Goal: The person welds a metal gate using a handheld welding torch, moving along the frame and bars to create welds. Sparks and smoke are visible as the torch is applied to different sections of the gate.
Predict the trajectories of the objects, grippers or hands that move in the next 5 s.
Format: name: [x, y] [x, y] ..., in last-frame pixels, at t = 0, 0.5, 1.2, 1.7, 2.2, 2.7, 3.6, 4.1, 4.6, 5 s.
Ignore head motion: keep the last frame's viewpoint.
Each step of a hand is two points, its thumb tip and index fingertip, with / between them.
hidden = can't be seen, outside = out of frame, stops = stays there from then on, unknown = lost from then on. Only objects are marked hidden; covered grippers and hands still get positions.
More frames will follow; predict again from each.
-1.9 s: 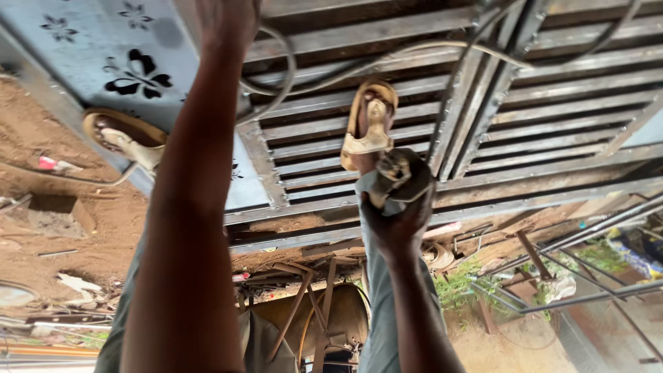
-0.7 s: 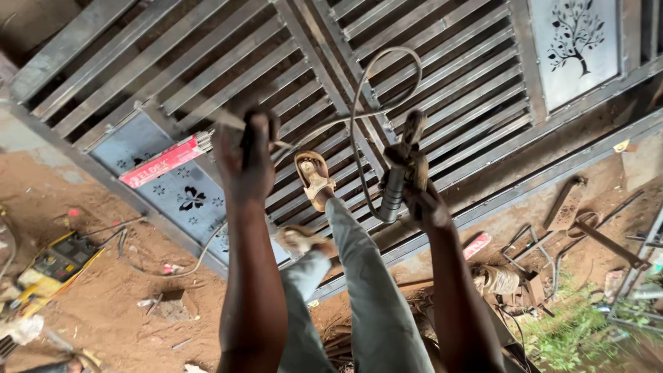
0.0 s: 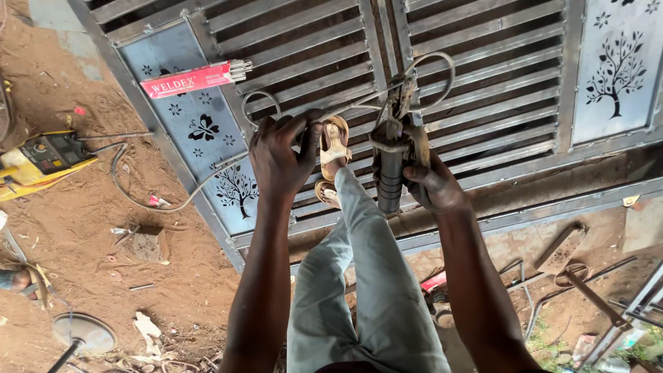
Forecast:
welding electrode holder: [394, 143] [467, 138] [451, 100] [413, 98] [444, 48] [432, 97] [436, 110] [460, 64] [421, 33] [422, 13]
welding rod: [316, 120] [392, 117] [373, 67] [298, 73] outside [331, 104] [326, 96] [445, 4] outside outside
grey welding cable: [433, 54] [475, 60] [438, 20] [401, 14] [380, 14] [395, 11] [382, 26] [403, 4] [388, 3] [386, 4]
left hand: [318, 125]/[313, 116] [388, 120]/[383, 102] [379, 69]/[379, 56] [350, 49]/[350, 41] [394, 88]/[384, 58] [380, 88]/[381, 67] [383, 90]/[386, 80] [398, 87]/[388, 59] [406, 100]/[396, 78] [408, 103]/[393, 74]
right hand: [407, 173]/[393, 138] [458, 172]/[464, 132] [435, 126]/[445, 105] [407, 114]/[412, 99] [418, 80]/[441, 50] [413, 132]/[429, 95] [423, 137]/[435, 111] [425, 89]/[458, 56] [397, 51]/[427, 18] [393, 39]/[420, 3]

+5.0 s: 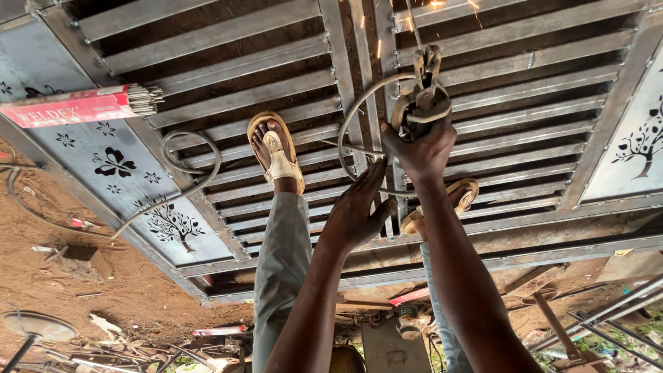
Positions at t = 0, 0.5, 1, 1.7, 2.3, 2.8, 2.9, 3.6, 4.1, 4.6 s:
welding electrode holder: [424, 102] [432, 115] [401, 114] [405, 116] [408, 112] [409, 114] [408, 114] [415, 113] [449, 119] [459, 120]
welding rod: [413, 23] [433, 22] [389, 37] [393, 33] [398, 30] [396, 33] [396, 33] [438, 33] [470, 32] [476, 31]
grey welding cable: [383, 81] [390, 82] [366, 96] [369, 93] [371, 91] [371, 91] [370, 91] [374, 90] [387, 84] [397, 70]
left hand: [395, 201]/[382, 159] [402, 206]/[383, 155] [403, 209]/[372, 154] [403, 214]/[374, 161] [401, 214]/[377, 160] [402, 215]/[377, 159] [403, 215]/[377, 160] [401, 208]/[373, 155] [403, 204]/[377, 153] [397, 201]/[375, 154]
right hand: [387, 122]/[424, 89] [402, 136]/[423, 108] [369, 138]/[406, 104] [373, 141]/[396, 118] [380, 139]/[414, 113] [378, 142]/[402, 115] [379, 141]/[405, 114] [377, 135]/[401, 113] [447, 119]/[439, 111] [448, 121]/[445, 108]

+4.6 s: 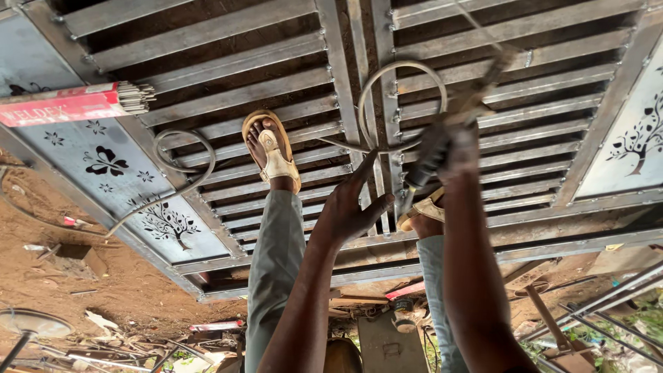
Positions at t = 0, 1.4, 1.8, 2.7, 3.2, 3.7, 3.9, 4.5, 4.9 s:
welding electrode holder: [458, 116] [394, 105] [400, 96] [406, 91] [409, 91] stops
welding rod: [477, 24] [380, 35] [387, 24] [393, 20] [396, 21] stops
grey welding cable: [396, 64] [408, 37] [406, 34] [411, 32] stops
left hand: [394, 198]/[373, 150] [398, 201]/[374, 152] [400, 202]/[386, 165] [399, 201]/[372, 150] stops
right hand: [447, 117]/[444, 104] [366, 127]/[395, 97] [367, 121]/[395, 93] [375, 112]/[401, 87] [377, 115]/[399, 88] [376, 116]/[394, 94] [377, 120]/[394, 93] [382, 117]/[399, 90] [381, 114]/[400, 90]

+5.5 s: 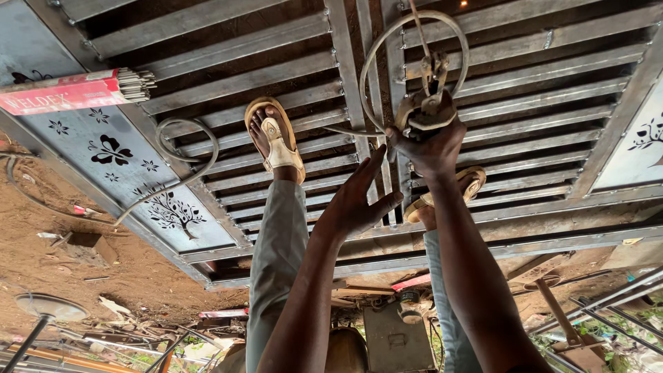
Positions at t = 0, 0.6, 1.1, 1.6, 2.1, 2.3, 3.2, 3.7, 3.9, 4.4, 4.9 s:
grey welding cable: [409, 17] [409, 17] [407, 18] [405, 18] [407, 18] [405, 18] [405, 17] [398, 19] [396, 19] [390, 23] [386, 24]

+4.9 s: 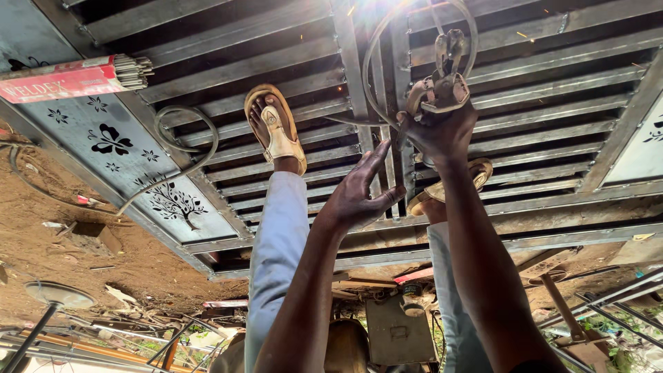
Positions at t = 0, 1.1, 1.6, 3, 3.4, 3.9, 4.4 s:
welding electrode holder: [442, 87] [445, 161] [412, 303] [522, 274] [455, 249] [476, 111] [458, 155]
welding rod: [435, 17] [446, 56] [421, 362] [545, 161] hidden hidden hidden
grey welding cable: [396, 11] [388, 25] [402, 173] [365, 141] [306, 207] [423, 164] [388, 195]
left hand: [406, 193]/[386, 139] [405, 189]/[386, 142] [358, 147]/[351, 141] [368, 226]/[358, 220] [367, 261]/[361, 252] [421, 137]/[424, 117] [425, 118]/[424, 97]
right hand: [400, 116]/[424, 89] [418, 160]/[417, 164] [395, 300]/[396, 294] [477, 274]/[500, 274] [432, 262]/[459, 243] [430, 134]/[467, 105] [435, 189]/[448, 146]

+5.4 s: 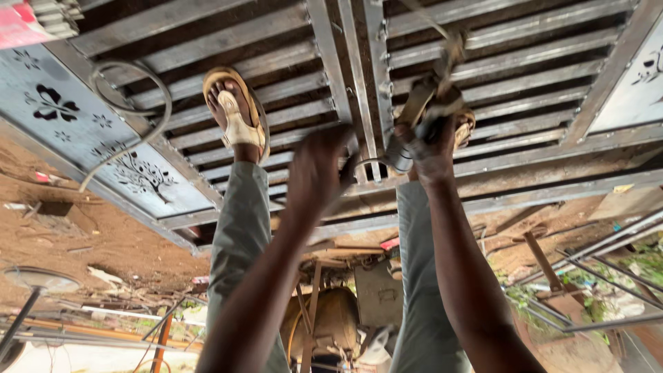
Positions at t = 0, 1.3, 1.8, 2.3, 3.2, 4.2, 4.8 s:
welding electrode holder: [427, 104] [412, 71] [416, 63] [420, 60] [425, 60] [428, 56] [431, 56]
welding rod: [423, 16] outside outside outside outside hidden hidden
grey welding cable: [368, 161] [375, 162] [374, 160] [373, 158] [376, 156] stops
left hand: [361, 147]/[360, 120] [391, 171]/[362, 115] [388, 173]/[365, 114] [390, 172]/[369, 116] [392, 176]/[373, 117] stops
right hand: [395, 126]/[427, 94] [369, 101]/[389, 82] [372, 97]/[400, 65] [374, 98]/[400, 65] [379, 93]/[399, 68] [384, 90]/[408, 61] [385, 91]/[409, 62]

